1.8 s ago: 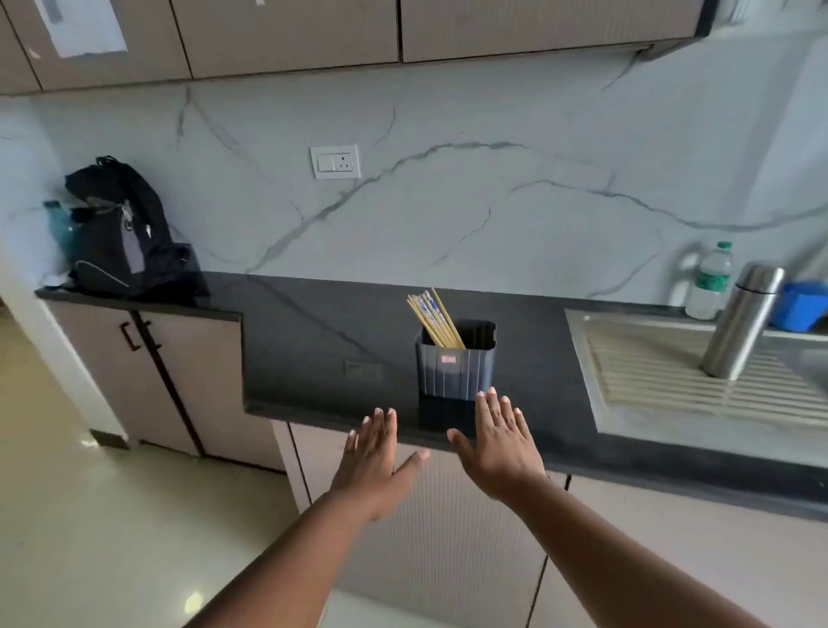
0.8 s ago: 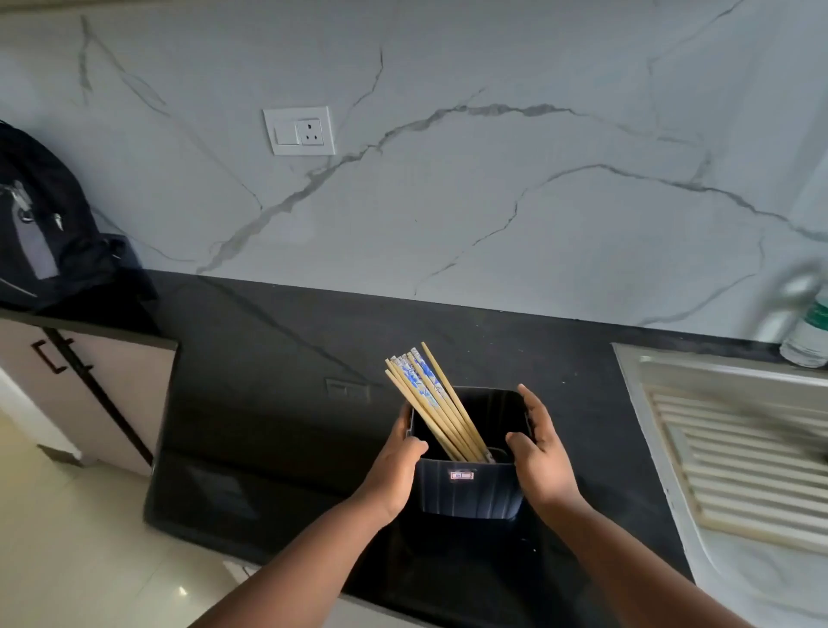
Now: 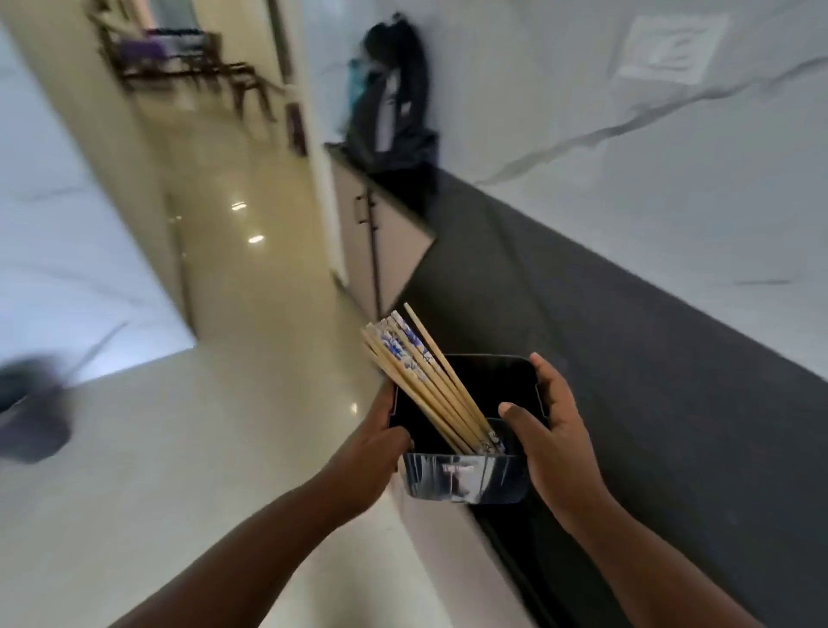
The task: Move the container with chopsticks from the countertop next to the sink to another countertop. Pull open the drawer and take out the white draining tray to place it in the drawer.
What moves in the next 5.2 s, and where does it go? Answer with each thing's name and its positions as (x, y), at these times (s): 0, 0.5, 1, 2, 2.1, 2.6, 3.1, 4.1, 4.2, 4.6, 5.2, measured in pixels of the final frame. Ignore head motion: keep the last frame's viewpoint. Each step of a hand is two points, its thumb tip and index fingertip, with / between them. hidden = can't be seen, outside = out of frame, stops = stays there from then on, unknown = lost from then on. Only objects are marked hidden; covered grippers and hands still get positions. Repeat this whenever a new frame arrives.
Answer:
dark grey plastic container: (466, 438) outside hidden hidden hidden hidden hidden hidden hidden hidden hidden
left hand: (412, 436)/(420, 363) outside unknown
right hand: (502, 405)/(527, 354) outside/(43, 523) unknown

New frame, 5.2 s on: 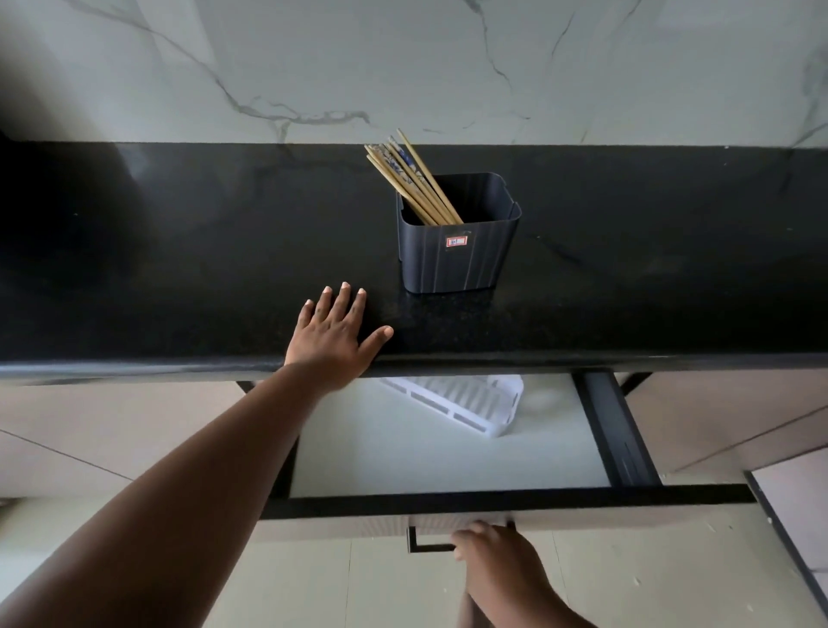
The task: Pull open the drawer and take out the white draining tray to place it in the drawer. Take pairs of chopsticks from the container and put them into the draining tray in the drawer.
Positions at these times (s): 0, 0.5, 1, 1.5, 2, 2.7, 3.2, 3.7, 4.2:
dark grey plastic container: (457, 234) (457, 234) (457, 234) (457, 234) (457, 234) (457, 234) (457, 234) (461, 256) (470, 277)
drawer with black handle: (459, 479) (465, 525) stops
white draining tray: (453, 396) (453, 396) (453, 437) (459, 466) (454, 479) (452, 438) stops
left hand: (385, 328)/(359, 287) (383, 350)/(363, 306) (368, 407)/(344, 391) (365, 450)/(353, 474) (383, 472)/(361, 442) (419, 524)/(375, 438) (426, 309)/(379, 273) (401, 182)/(433, 200) (374, 203)/(353, 219)
right hand: (476, 552)/(454, 543) outside/(436, 602) (525, 455)/(531, 450) (552, 471)/(531, 465) (533, 462)/(540, 440) (507, 485)/(522, 439) (551, 275)/(547, 262) (508, 204)/(509, 201) (514, 189)/(519, 169)

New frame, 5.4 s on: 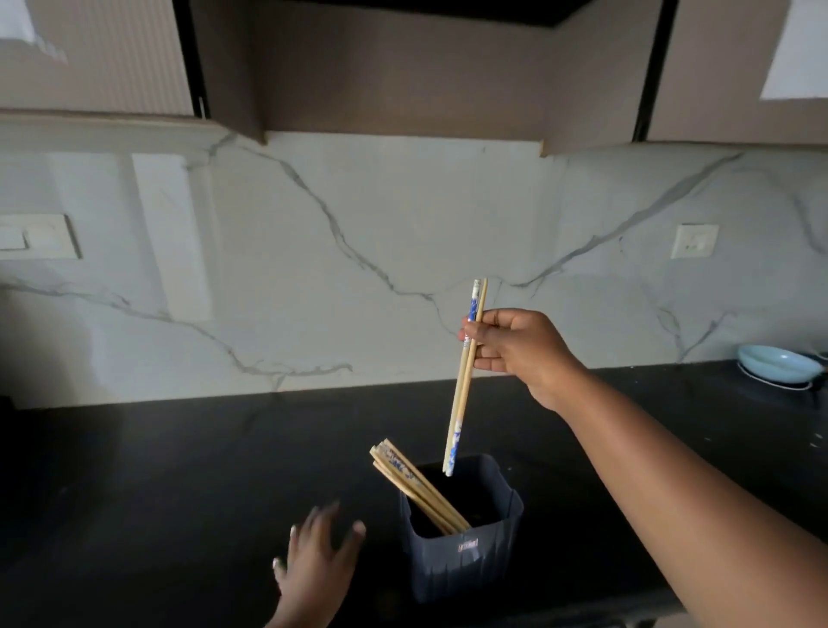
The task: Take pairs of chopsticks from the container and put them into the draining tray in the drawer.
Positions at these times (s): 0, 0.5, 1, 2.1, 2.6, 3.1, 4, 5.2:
pair of wooden chopsticks: (464, 377) (423, 413) (415, 444) (442, 442) (439, 461) outside outside hidden
left hand: (364, 523)/(340, 495) (380, 438)/(421, 396) (405, 446)/(423, 424) (446, 412)/(445, 413) (440, 427)/(440, 430) (370, 541)/(361, 522) (376, 581)/(353, 531) (375, 580)/(350, 530)
right hand: (465, 325)/(461, 327) (424, 334)/(418, 337) (419, 353)/(409, 357) (423, 375)/(423, 374) (439, 501)/(436, 489) outside outside (428, 502)/(423, 487)

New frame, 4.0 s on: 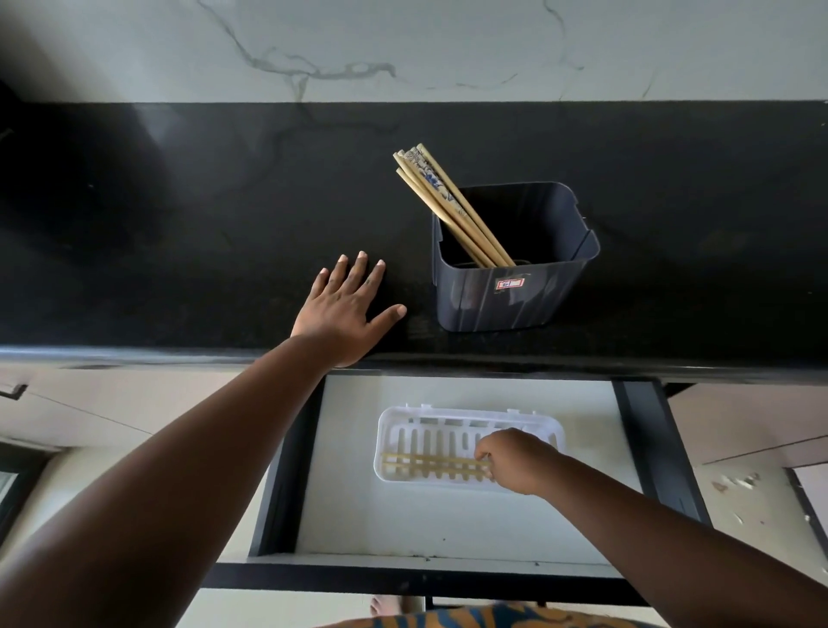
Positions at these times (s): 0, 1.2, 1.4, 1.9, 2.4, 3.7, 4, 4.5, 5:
pair of wooden chopsticks: hidden hidden hidden hidden (534, 144) (466, 442) (453, 451) (449, 464) (449, 465)
right hand: (499, 463)/(476, 453) (466, 228)/(464, 211) (459, 232)/(472, 218) (459, 227)/(473, 218) (524, 141)/(521, 146) (459, 447)/(471, 442) (454, 457)/(454, 456) (471, 450)/(461, 452) (466, 452)/(449, 462)

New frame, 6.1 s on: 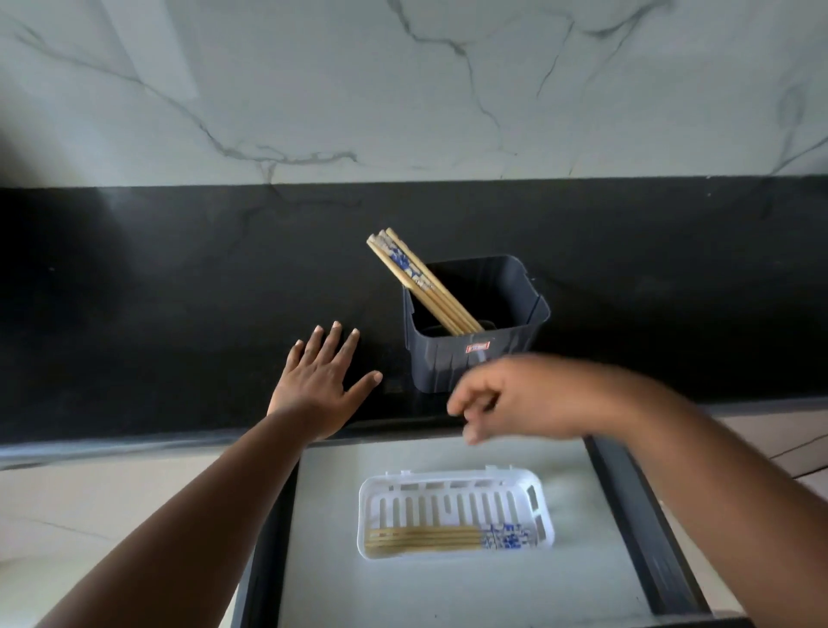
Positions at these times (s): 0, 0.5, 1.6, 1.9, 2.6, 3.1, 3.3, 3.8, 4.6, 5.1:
pair of wooden chopsticks: hidden hidden (530, 61) (458, 50) (376, 72) (397, 143) (396, 161) (437, 266) (453, 497) (438, 519)
left hand: (376, 373)/(354, 326) (375, 371)/(352, 321) (327, 223)/(320, 191) (487, 123)/(489, 96) (383, 85)/(413, 101) (423, 149)/(438, 150) (413, 172)/(423, 163) (451, 276)/(450, 274) (373, 373)/(344, 332) (374, 370)/(346, 327)
right hand: (460, 444)/(447, 418) (426, 266)/(421, 246) outside outside (443, 179)/(395, 174) (431, 251)/(395, 247) (470, 157)/(446, 109) (426, 236)/(431, 239) (455, 503)/(467, 511) (447, 514)/(454, 520)

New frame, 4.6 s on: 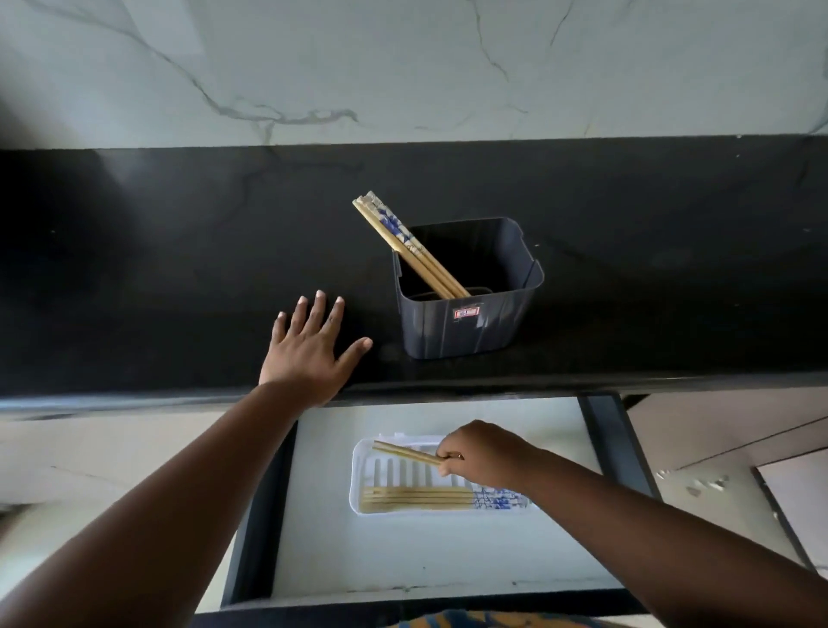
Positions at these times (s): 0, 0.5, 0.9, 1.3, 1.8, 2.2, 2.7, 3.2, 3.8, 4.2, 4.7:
pair of wooden chopsticks: (442, 461) (430, 481) (426, 478) (438, 483) stops
pair of wooden chopsticks: hidden hidden hidden hidden hidden hidden (429, 252) (458, 63) outside (358, 187) (441, 432)
left hand: (365, 338)/(337, 298) (365, 336)/(339, 292) (365, 336)/(339, 293) (365, 338)/(338, 294) (365, 338)/(339, 293) (365, 337)/(339, 293) (365, 337)/(338, 292) (366, 296)/(337, 224) outside (342, 73)/(353, 94) (335, 238)/(347, 265)
right hand: (445, 467)/(455, 475) (439, 477)/(445, 483) (443, 466)/(428, 456) (405, 425)/(387, 394) (413, 278)/(426, 259) (424, 272)/(431, 263) (436, 269)/(436, 267) (467, 10)/outside outside/(438, 14) (352, 228)/(352, 220) (452, 455)/(472, 459)

